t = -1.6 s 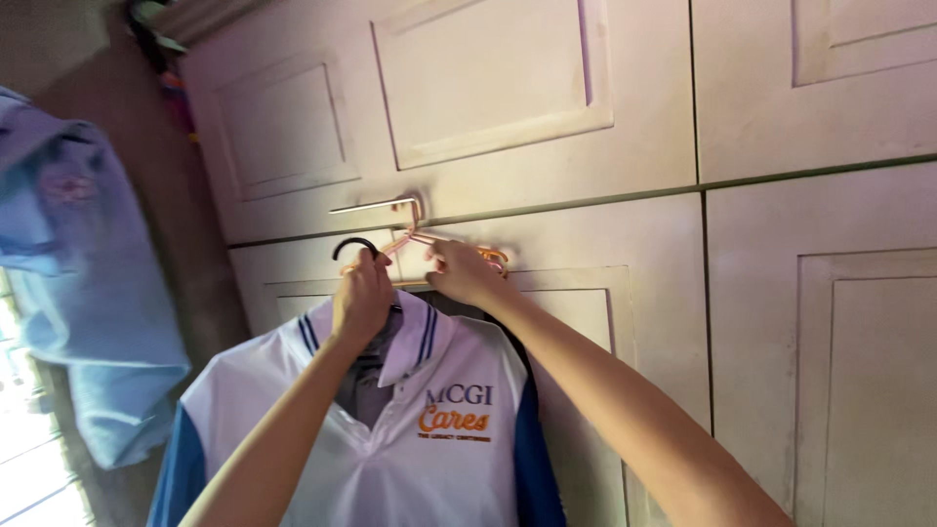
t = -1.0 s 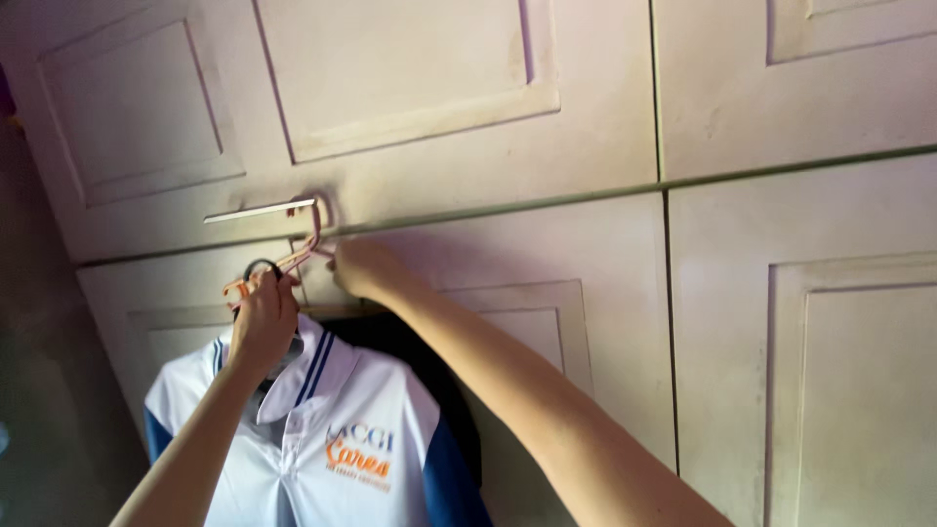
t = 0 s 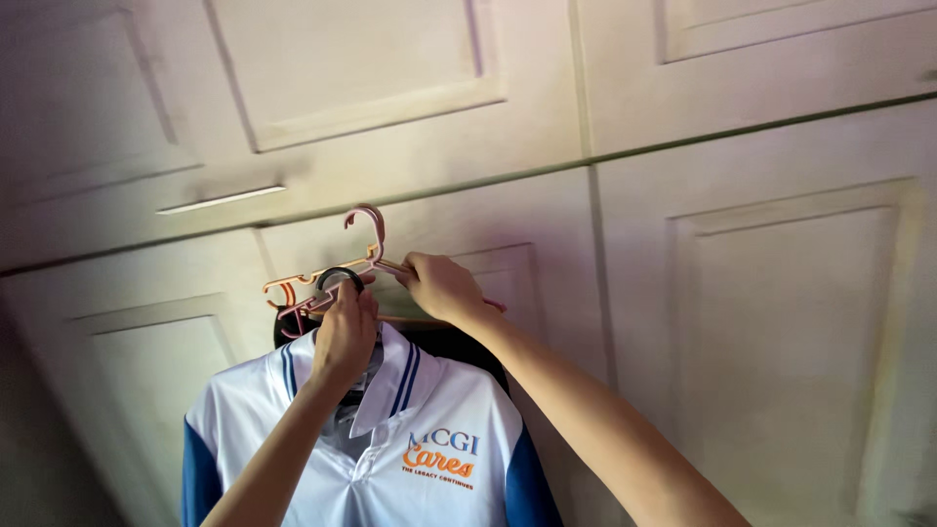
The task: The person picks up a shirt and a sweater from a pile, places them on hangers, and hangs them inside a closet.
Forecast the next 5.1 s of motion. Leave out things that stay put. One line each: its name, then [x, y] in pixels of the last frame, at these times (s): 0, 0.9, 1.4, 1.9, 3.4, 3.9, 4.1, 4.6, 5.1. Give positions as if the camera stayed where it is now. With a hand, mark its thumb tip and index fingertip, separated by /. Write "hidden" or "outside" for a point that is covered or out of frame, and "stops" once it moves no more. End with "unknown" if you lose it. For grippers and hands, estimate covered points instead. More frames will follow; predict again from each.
white and blue polo shirt on a black hanger: [366, 461] [528, 444] [638, 419] [686, 363] [670, 357] [659, 411] [643, 440] outside outside
pink and orange hangers with black clothes: [439, 344] [636, 360] [749, 318] [809, 256] [749, 233] outside stops
left hand: [367, 292]/[366, 284] [550, 288]/[544, 289] [660, 237]/[648, 240] [738, 181]/[722, 185] [674, 185]/[652, 191] [634, 253]/[614, 257] [594, 293]/[577, 297] [523, 400]/[519, 397] outside
right hand: [398, 275]/[411, 278] [581, 279]/[589, 271] [706, 230]/[710, 225] [777, 165]/[769, 164] [713, 164]/[707, 158] [665, 269]/[665, 223] [631, 328]/[621, 277] [538, 461]/[533, 451] outside

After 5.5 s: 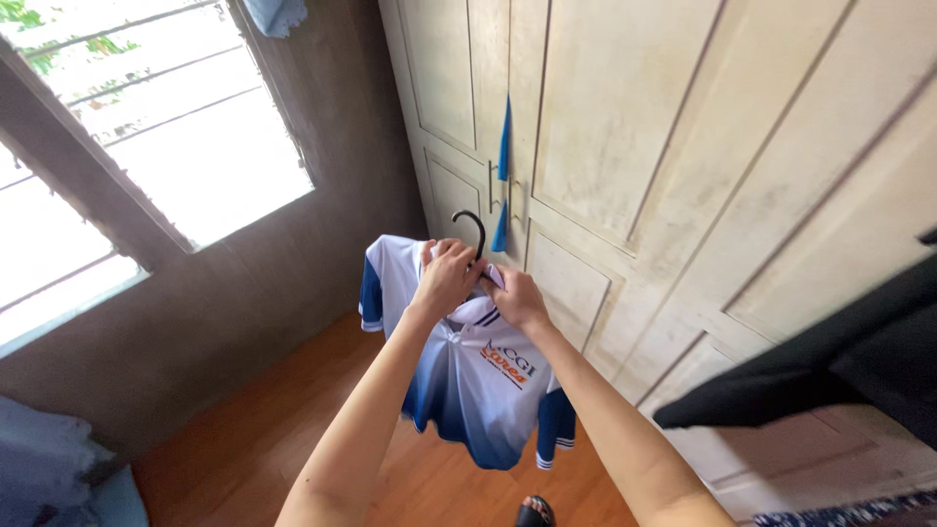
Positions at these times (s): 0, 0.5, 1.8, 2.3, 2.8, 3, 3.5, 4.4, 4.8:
white and blue polo shirt on a black hanger: [468, 373] [459, 333] [452, 340] [448, 318] [433, 298] [436, 309] [433, 334] [455, 421] [489, 413]
cream closet door: [608, 146] [608, 146] [608, 146] [608, 146] [565, 260] [581, 262] [584, 278] outside outside
left hand: [480, 260]/[472, 259] [465, 254]/[455, 262] [480, 279]/[473, 274] [486, 278]/[483, 275] [482, 268]/[487, 265] [489, 278]/[491, 269] [488, 294]/[478, 291] [529, 362]/[543, 361] [600, 337]/[607, 336]
right hand: [483, 278]/[489, 274] [466, 276]/[475, 276] [504, 300]/[553, 289] [524, 293]/[529, 292] [509, 298]/[523, 297] [509, 302]/[526, 302] [497, 338]/[505, 335] [527, 390]/[552, 392] [551, 401]/[580, 387]

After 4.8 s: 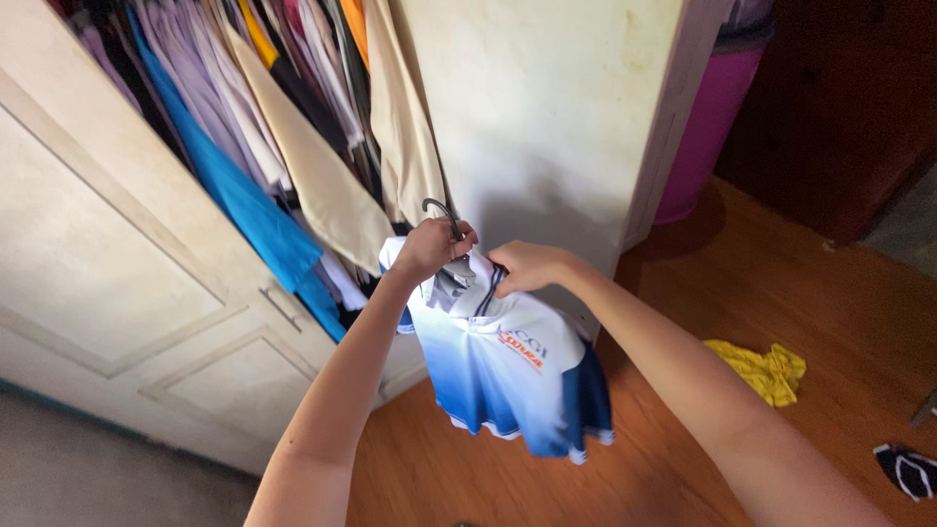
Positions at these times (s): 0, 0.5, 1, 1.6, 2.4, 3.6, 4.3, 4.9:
white and blue polo shirt on a black hanger: [498, 359] [481, 234] [444, 139] [426, 74] [444, 33] [448, 33] [455, 38] [435, 52]
left hand: [473, 242]/[469, 243] [434, 113]/[422, 76] [390, 44]/[391, 19] outside outside [436, 27]/[436, 7] [444, 117]/[446, 93] [428, 177]/[418, 175]
right hand: [503, 299]/[494, 280] [482, 145]/[474, 132] [436, 38]/[444, 37] outside outside outside [453, 106]/[454, 105] [432, 177]/[453, 163]

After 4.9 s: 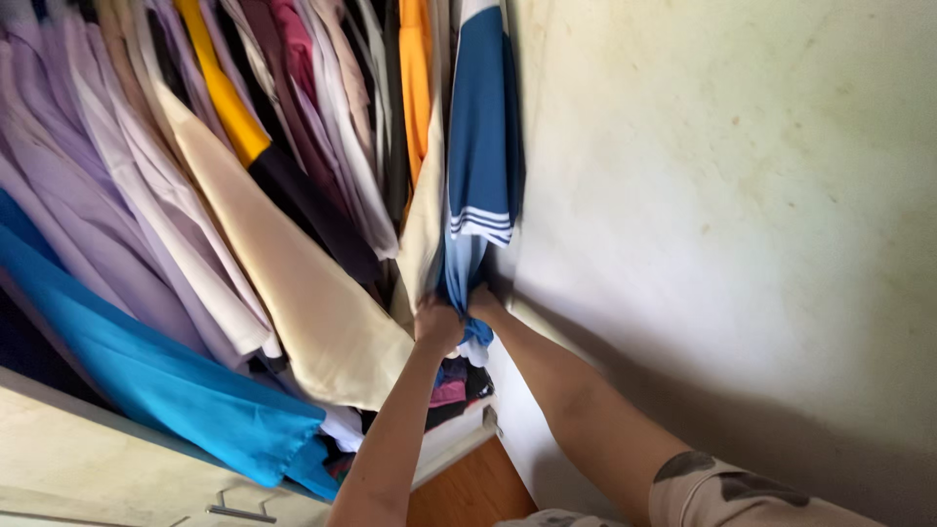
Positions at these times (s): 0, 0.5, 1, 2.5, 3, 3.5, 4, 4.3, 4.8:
white and blue polo shirt on a black hanger: [477, 168] [526, 217] [526, 217] [526, 217] hidden hidden hidden hidden hidden
cream closet door: [732, 220] [732, 220] [732, 220] [631, 395] [481, 374] [409, 338] [346, 305] [361, 324] [361, 324]
left hand: [466, 320]/[450, 311] [425, 377]/[420, 382] [462, 449]/[457, 448] outside outside outside [284, 474]/[272, 446] [318, 492]/[317, 458] outside
right hand: [461, 299]/[485, 272] [487, 379]/[492, 352] [537, 464]/[532, 430] outside outside outside/[382, 517] [281, 488]/[262, 467] [324, 510]/[313, 492] outside

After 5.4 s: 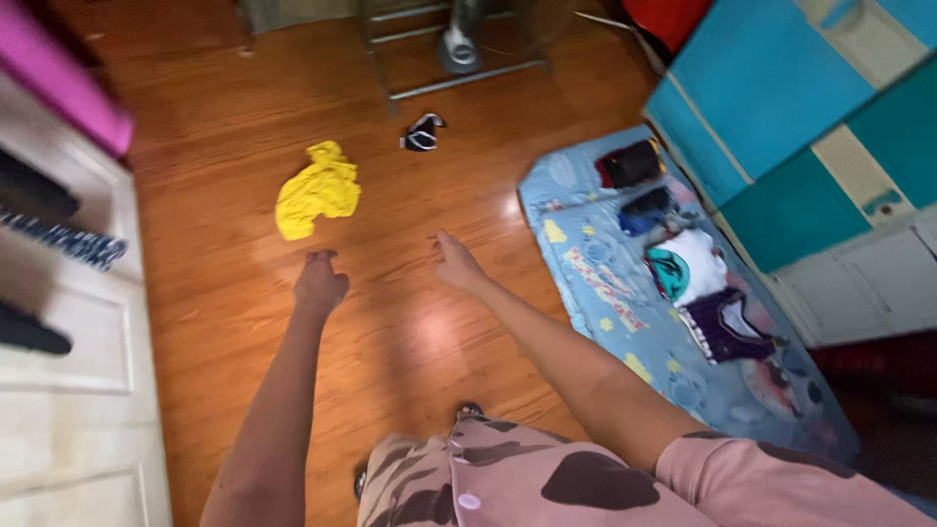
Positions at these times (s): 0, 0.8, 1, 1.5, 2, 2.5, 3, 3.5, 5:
small black garment with white trim: [423, 133] [423, 133] [423, 133] [423, 133] [423, 133] [423, 133] [423, 133] [410, 128] outside
left hand: [339, 277]/[332, 251] [399, 147]/[401, 135] [419, 145]/[418, 127] [438, 117]/[443, 103] [440, 116]/[441, 103] [421, 133]/[421, 123] [415, 135]/[415, 126] [408, 131]/[401, 125] outside
right hand: [441, 261]/[428, 237] [471, 156]/[476, 142] [480, 147]/[486, 132] [501, 119]/[500, 106] [497, 116]/[500, 103] [455, 109]/[453, 93] [443, 114]/[438, 100] [441, 113]/[436, 99] outside

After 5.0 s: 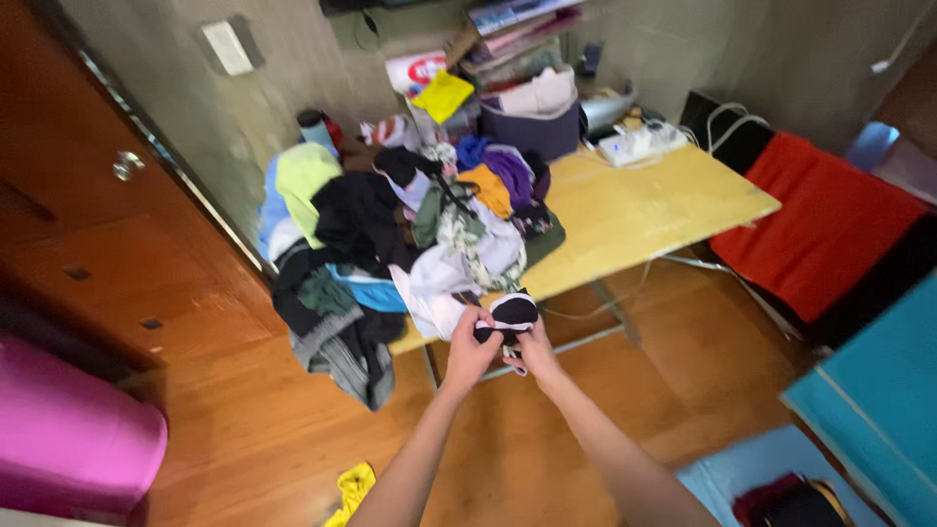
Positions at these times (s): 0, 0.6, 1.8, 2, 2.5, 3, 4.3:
small black garment with white trim: [508, 319] [401, 220] [356, 202] [354, 203] [346, 207] [334, 210] [328, 232]
pink and lavender garment: [414, 190] [414, 190] [414, 190] [414, 190] [396, 180] [417, 183] [416, 199]
left hand: [497, 333]/[489, 324] [364, 205]/[366, 190] [376, 184]/[356, 163] [375, 186]/[354, 166] [367, 188]/[350, 169] [382, 186]/[359, 164] [388, 204]/[379, 201]
right hand: [518, 328]/[523, 315] [405, 215]/[410, 202] [408, 177]/[410, 175] [409, 175]/[405, 153] [406, 169]/[410, 171] [442, 159]/[435, 163] [389, 187]/[388, 182]

